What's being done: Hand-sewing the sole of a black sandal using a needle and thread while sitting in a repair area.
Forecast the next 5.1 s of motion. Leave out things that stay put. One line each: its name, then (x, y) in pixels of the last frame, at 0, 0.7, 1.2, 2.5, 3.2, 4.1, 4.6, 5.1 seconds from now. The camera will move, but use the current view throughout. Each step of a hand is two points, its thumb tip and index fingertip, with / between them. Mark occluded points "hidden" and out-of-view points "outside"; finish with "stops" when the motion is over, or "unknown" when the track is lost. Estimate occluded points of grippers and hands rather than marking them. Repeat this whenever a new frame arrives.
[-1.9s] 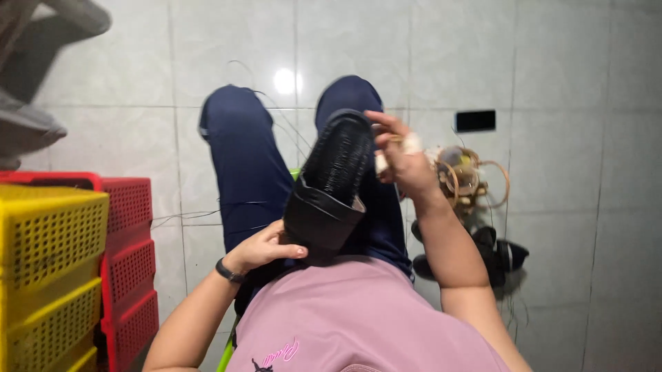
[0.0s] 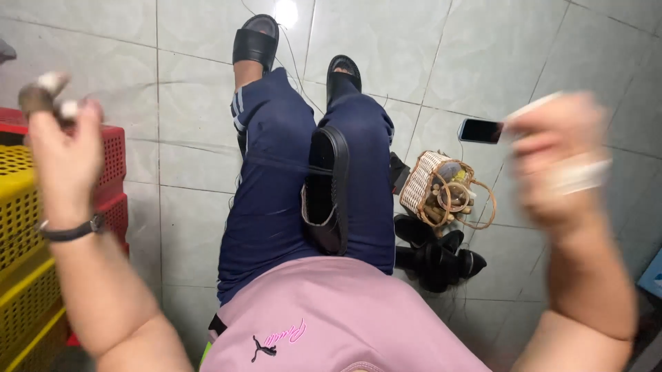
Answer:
black slide sandal: (327, 190) (334, 179) (329, 179) (334, 170) stops
wooden-handled sewing awl: (538, 139) (378, 166) (366, 161) (373, 173) hidden (395, 152) (378, 152) (369, 153)
thin dark thread: (279, 164) (220, 139) (212, 131) (337, 162) (329, 156) (304, 137) (292, 111) (326, 151)
left hand: (99, 115)/(62, 92) (346, 169)/(335, 145) (343, 165)/(332, 145) (329, 178)/(329, 130) (290, 154)/(278, 101) (243, 97)/(225, 95) (346, 162)/(330, 135) (268, 118)/(269, 106)
right hand: (529, 148)/(509, 132) (383, 173)/(358, 154) (358, 163)/(343, 147) (356, 178)/(353, 175) (551, 123)/(535, 125) (382, 171)/(370, 144) (399, 151)/(361, 137) (369, 161)/(363, 139)

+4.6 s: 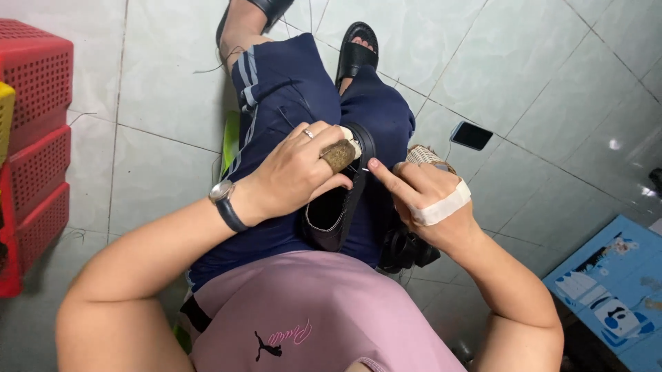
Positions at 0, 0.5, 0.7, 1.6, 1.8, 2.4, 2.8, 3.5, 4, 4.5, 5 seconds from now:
wooden-handled sewing awl: (389, 178) (378, 175) (375, 177) (387, 189) (406, 196) (463, 187) (568, 143) (413, 177) (401, 169) (381, 165) (381, 168)
thin dark thread: (295, 109) (331, 166) (308, 167) (353, 181) (375, 185) (344, 171) (346, 165) (353, 166) (359, 166) (352, 162) (347, 159)
left hand: (352, 182)/(340, 153) (273, 125)/(275, 111) (159, 96)/(115, 38) (351, 180)/(356, 158) (363, 184)/(348, 168) (326, 167)/(329, 140) (328, 184)/(324, 146) (376, 192)/(374, 155) (352, 179)/(350, 142) (364, 177)/(352, 135) (358, 149)/(343, 157)
right hand: (408, 178)/(374, 162) (375, 183)/(374, 161) (377, 187)/(371, 163) (400, 198)/(380, 171) (401, 206)/(394, 180) (482, 157)/(494, 168) (626, 101)/(603, 103) (384, 174)/(385, 147) (408, 172)/(379, 158) (384, 171)/(372, 152) (374, 176)/(369, 155)

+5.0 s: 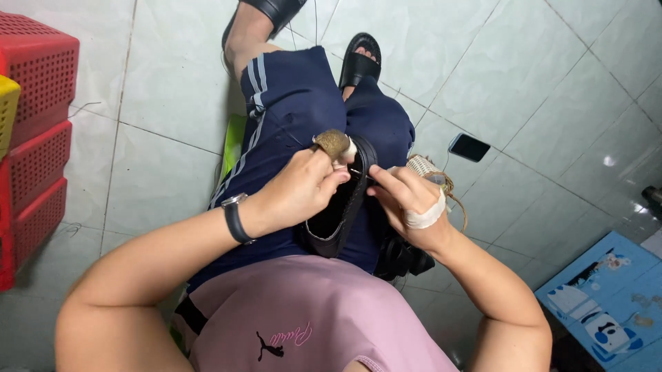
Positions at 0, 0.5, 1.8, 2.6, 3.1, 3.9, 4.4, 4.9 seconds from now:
wooden-handled sewing awl: (380, 182) (412, 198) hidden (407, 185) (406, 177) (383, 173) (402, 182) (405, 196)
thin dark thread: (346, 172) (379, 187) (333, 165) (331, 168) (330, 169) (344, 171) (354, 172) (353, 182)
left hand: (358, 162)/(342, 170) (368, 196)/(346, 174) (234, 122)/(231, 62) (380, 185)/(379, 152) (213, 137)/(210, 97) (360, 195)/(346, 188) (362, 185)/(352, 173) (353, 207)/(345, 193)
right hand: (372, 189)/(368, 168) (397, 206)/(394, 184) unknown

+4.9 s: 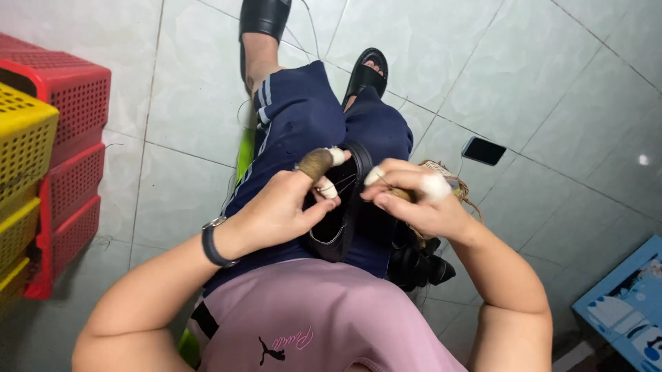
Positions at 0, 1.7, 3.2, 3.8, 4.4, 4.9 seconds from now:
black slide sandal: (341, 203) (344, 209) (330, 243) (348, 190) (352, 181) (351, 175)
wooden-handled sewing awl: (397, 193) (475, 175) (434, 244) (399, 212) (396, 205) (378, 198)
thin dark thread: (345, 182) (344, 180) (260, 200) (275, 176) (289, 155) (281, 151)
left hand: (346, 206)/(339, 192) (319, 182)/(320, 154) (353, 217)/(386, 193) unknown
right hand: (372, 202)/(363, 200) (471, 158)/(462, 152) (410, 235)/(407, 230) (397, 209)/(380, 195) (396, 208)/(372, 190) (375, 200)/(365, 183)

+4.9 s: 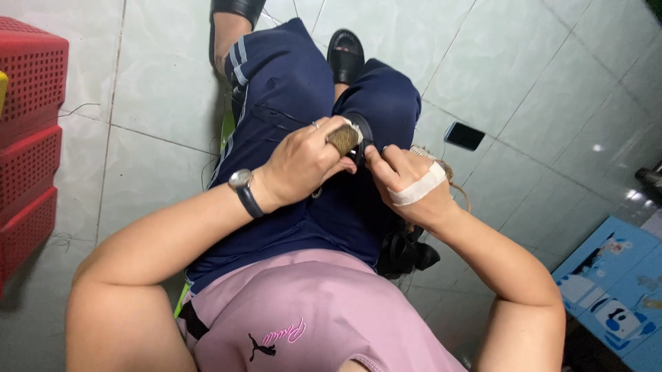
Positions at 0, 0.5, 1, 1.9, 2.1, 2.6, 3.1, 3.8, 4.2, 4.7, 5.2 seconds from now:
wooden-handled sewing awl: (383, 165) (378, 176) (427, 187) (611, 224) (416, 184) (395, 161) (405, 167) (399, 162) (381, 162) (385, 165) (403, 184)
thin dark thread: (279, 116) (281, 133) (383, 171) (304, 143) (305, 94) (343, 123) (314, 157) (276, 140) (260, 143) (341, 162) (355, 162)
left hand: (360, 161)/(336, 150) (349, 173)/(355, 168) (370, 173)/(357, 169) (182, 75)/(156, 34) (337, 165)/(330, 147) (358, 77)/(362, 95) (114, 88)/(87, 48) (359, 164)/(341, 154) (356, 171)/(332, 166) (357, 169)/(350, 160) (343, 179)/(358, 131)
right hand: (378, 168)/(369, 150) (374, 176)/(371, 159) (431, 199)/(411, 175) (605, 214)/(604, 204) (400, 185)/(406, 156) (370, 150)/(357, 135) (405, 167)/(382, 147) (411, 168)/(378, 148) (386, 166)/(376, 149) (398, 171)/(379, 153) (384, 180)/(369, 180)

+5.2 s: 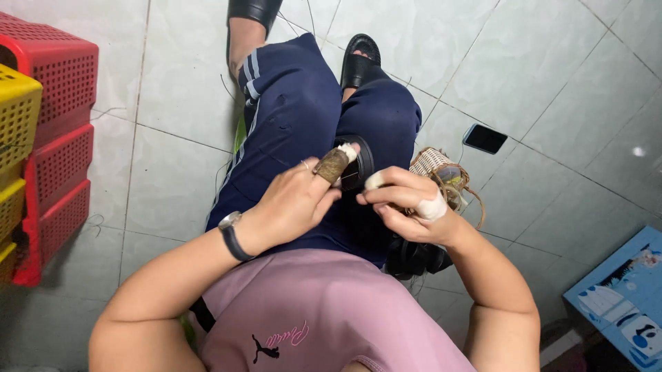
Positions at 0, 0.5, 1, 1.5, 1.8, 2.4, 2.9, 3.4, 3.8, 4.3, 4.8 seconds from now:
black slide sandal: (353, 166) (344, 164) (357, 166) (359, 174) (345, 171) (354, 169) (358, 176) (328, 190) (332, 185) (353, 197) (350, 196)
wooden-handled sewing awl: (395, 204) (653, 259) (402, 185) (408, 180) (400, 179) (397, 173) (382, 191) (402, 228) (404, 230) (386, 226) (379, 230)
thin dark thread: (350, 179) (299, 147) (289, 211) (293, 173) (294, 159) (350, 175) (270, 167) (258, 203) (264, 214) (274, 207) (275, 209)
left hand: (339, 194)/(354, 148) (217, 113)/(220, 104) (357, 178)/(356, 195) (361, 188)/(358, 159) (152, 114)/(78, 57) (361, 195)/(348, 149) (366, 195)/(359, 152) (376, 219)/(390, 204) (387, 217)/(403, 208) (362, 229)/(356, 219) (355, 233)/(358, 226)
right hand: (376, 199)/(361, 198) outside (384, 176)/(375, 160) (384, 180)/(380, 162) (412, 178)/(381, 163) (403, 171)/(372, 160) (383, 193)/(368, 175) (393, 232)/(393, 218) (394, 229)/(393, 218) (377, 234)/(377, 215) (371, 231)/(372, 215)

